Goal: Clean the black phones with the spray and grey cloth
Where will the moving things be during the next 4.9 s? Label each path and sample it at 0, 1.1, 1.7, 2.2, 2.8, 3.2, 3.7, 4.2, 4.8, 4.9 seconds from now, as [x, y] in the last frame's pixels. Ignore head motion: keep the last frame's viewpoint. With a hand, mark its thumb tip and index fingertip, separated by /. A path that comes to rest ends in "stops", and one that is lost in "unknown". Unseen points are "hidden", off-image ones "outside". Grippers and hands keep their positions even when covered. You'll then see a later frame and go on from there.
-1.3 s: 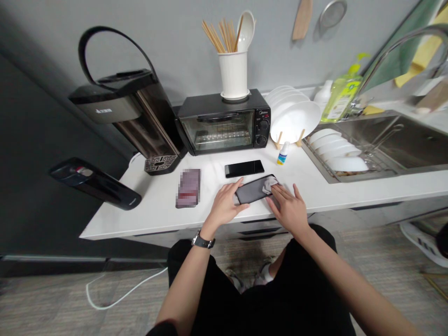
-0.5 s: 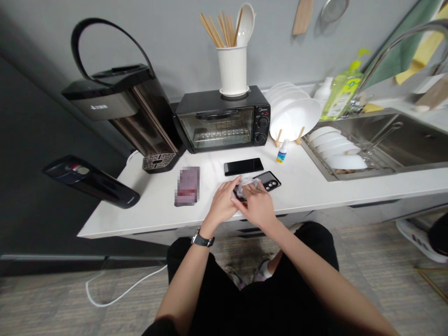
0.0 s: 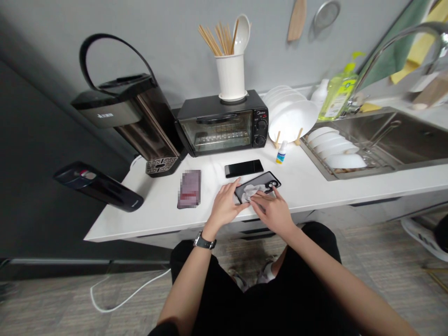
grey cloth: [251, 192] [263, 179] [242, 191] [261, 187] [265, 180] [261, 178] [243, 191] [257, 190] [264, 179] [262, 178]
right hand: [252, 203]/[248, 200] [251, 187]/[259, 180] [233, 207]/[240, 206] [261, 200]/[262, 194] [262, 194]/[266, 185] [256, 188]/[263, 180] [235, 203]/[239, 205] [256, 201]/[256, 197] [260, 190]/[265, 180] [257, 187]/[263, 179]

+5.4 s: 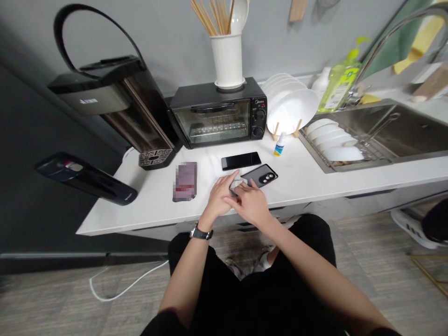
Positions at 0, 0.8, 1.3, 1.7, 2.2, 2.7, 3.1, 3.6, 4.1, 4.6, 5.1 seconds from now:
grey cloth: [239, 184] [262, 177] [261, 173] [239, 183] [247, 187] [264, 173] [259, 170] [237, 185] [256, 179] [260, 171] [236, 183]
left hand: [237, 195]/[239, 171] [246, 197]/[240, 172] [245, 197]/[240, 171] [238, 194]/[239, 172] [245, 197]/[240, 172] [246, 197]/[242, 172] [246, 196]/[242, 171] [236, 196]/[237, 172] [246, 196]/[239, 172] [246, 196]/[241, 172] [233, 194]/[237, 172]
right hand: [222, 200]/[233, 196] [259, 191]/[264, 186] [255, 184]/[262, 177] [220, 199]/[236, 190] [243, 203]/[248, 196] [257, 187]/[264, 179] [241, 183]/[254, 176] [225, 201]/[234, 198] [255, 190]/[258, 187] [251, 179]/[258, 178] [231, 193]/[233, 196]

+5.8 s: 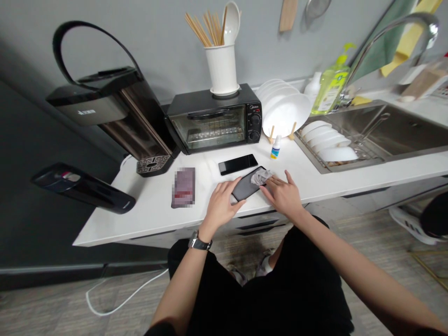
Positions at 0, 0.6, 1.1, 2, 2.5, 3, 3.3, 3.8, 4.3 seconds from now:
grey cloth: [261, 177] [254, 174] [239, 189] [237, 188] [247, 185] [239, 188] [245, 191] [259, 177] [281, 168]
left hand: [245, 200]/[242, 177] [243, 199]/[241, 176] [239, 200]/[239, 176] [238, 200]/[236, 175] [245, 200]/[237, 174] [240, 200]/[237, 174] [244, 201]/[238, 175] [246, 200]/[237, 180] [232, 185]/[229, 175]
right hand: [258, 189]/[261, 185] [240, 185]/[248, 183] [240, 199]/[242, 198] [233, 201]/[235, 190] [242, 199]/[242, 185] [229, 206]/[235, 189] [242, 205]/[241, 193] [261, 183]/[259, 178] [287, 164]/[280, 168]

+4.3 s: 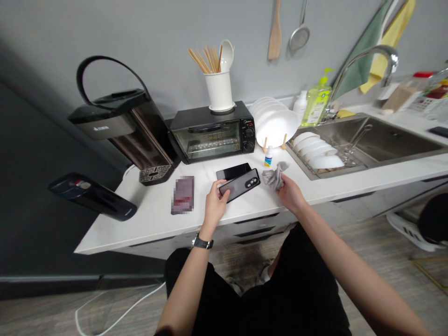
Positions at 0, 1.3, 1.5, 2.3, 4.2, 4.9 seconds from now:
grey cloth: [274, 175] [225, 196] [234, 191] hidden [242, 182] [242, 181]
left hand: [229, 191]/[226, 182] [231, 199]/[236, 199] [235, 195]/[238, 198] [233, 194]/[236, 196] stops
right hand: [278, 172]/[273, 175] [226, 195]/[226, 192] [237, 188]/[237, 187] [234, 187]/[228, 186] [223, 196]/[214, 191] [244, 182]/[240, 179]

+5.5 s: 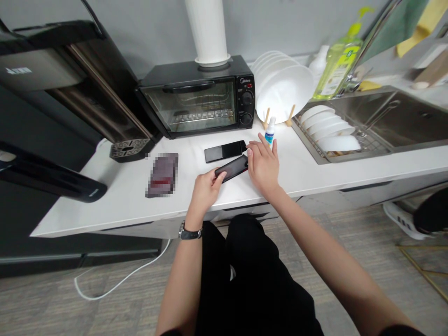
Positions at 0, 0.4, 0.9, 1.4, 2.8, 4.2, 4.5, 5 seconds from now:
grey cloth: [246, 153] [234, 162] [218, 174] [236, 162] [215, 172] [244, 152] [244, 161] [216, 169]
left hand: [225, 173]/[225, 177] [221, 174]/[223, 182] [220, 177]/[222, 185] [226, 175]/[228, 175] [218, 179]/[222, 185] [225, 174]/[227, 175] [220, 175]/[224, 182] [220, 178]/[224, 181]
right hand: [250, 150]/[244, 148] [222, 165]/[215, 161] [217, 177]/[218, 171] [233, 163]/[236, 162] [214, 176]/[212, 171] [246, 151]/[240, 156] [216, 173]/[212, 172] [215, 174]/[212, 165]

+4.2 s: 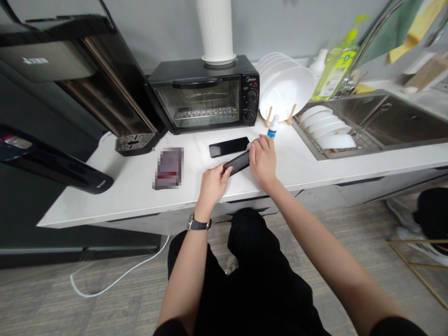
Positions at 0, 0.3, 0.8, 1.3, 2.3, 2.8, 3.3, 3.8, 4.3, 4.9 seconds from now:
grey cloth: [249, 147] [249, 155] [223, 162] [244, 151] [212, 165] [227, 159] [238, 146] [253, 141] [213, 169] [230, 159]
left hand: [230, 168]/[231, 169] [225, 169]/[228, 176] [225, 172]/[228, 175] [230, 168]/[231, 172] [223, 172]/[227, 178] [230, 168]/[230, 174] [231, 168]/[231, 172] [231, 168]/[231, 168] [224, 169]/[227, 171] [229, 170]/[229, 176]
right hand: [251, 146]/[245, 151] [223, 165]/[218, 166] [222, 167]/[218, 159] [243, 151]/[245, 153] [219, 169]/[215, 166] [231, 160]/[234, 157] [247, 145]/[245, 152] [262, 136]/[256, 147] [220, 165]/[215, 163] [237, 154]/[236, 159]

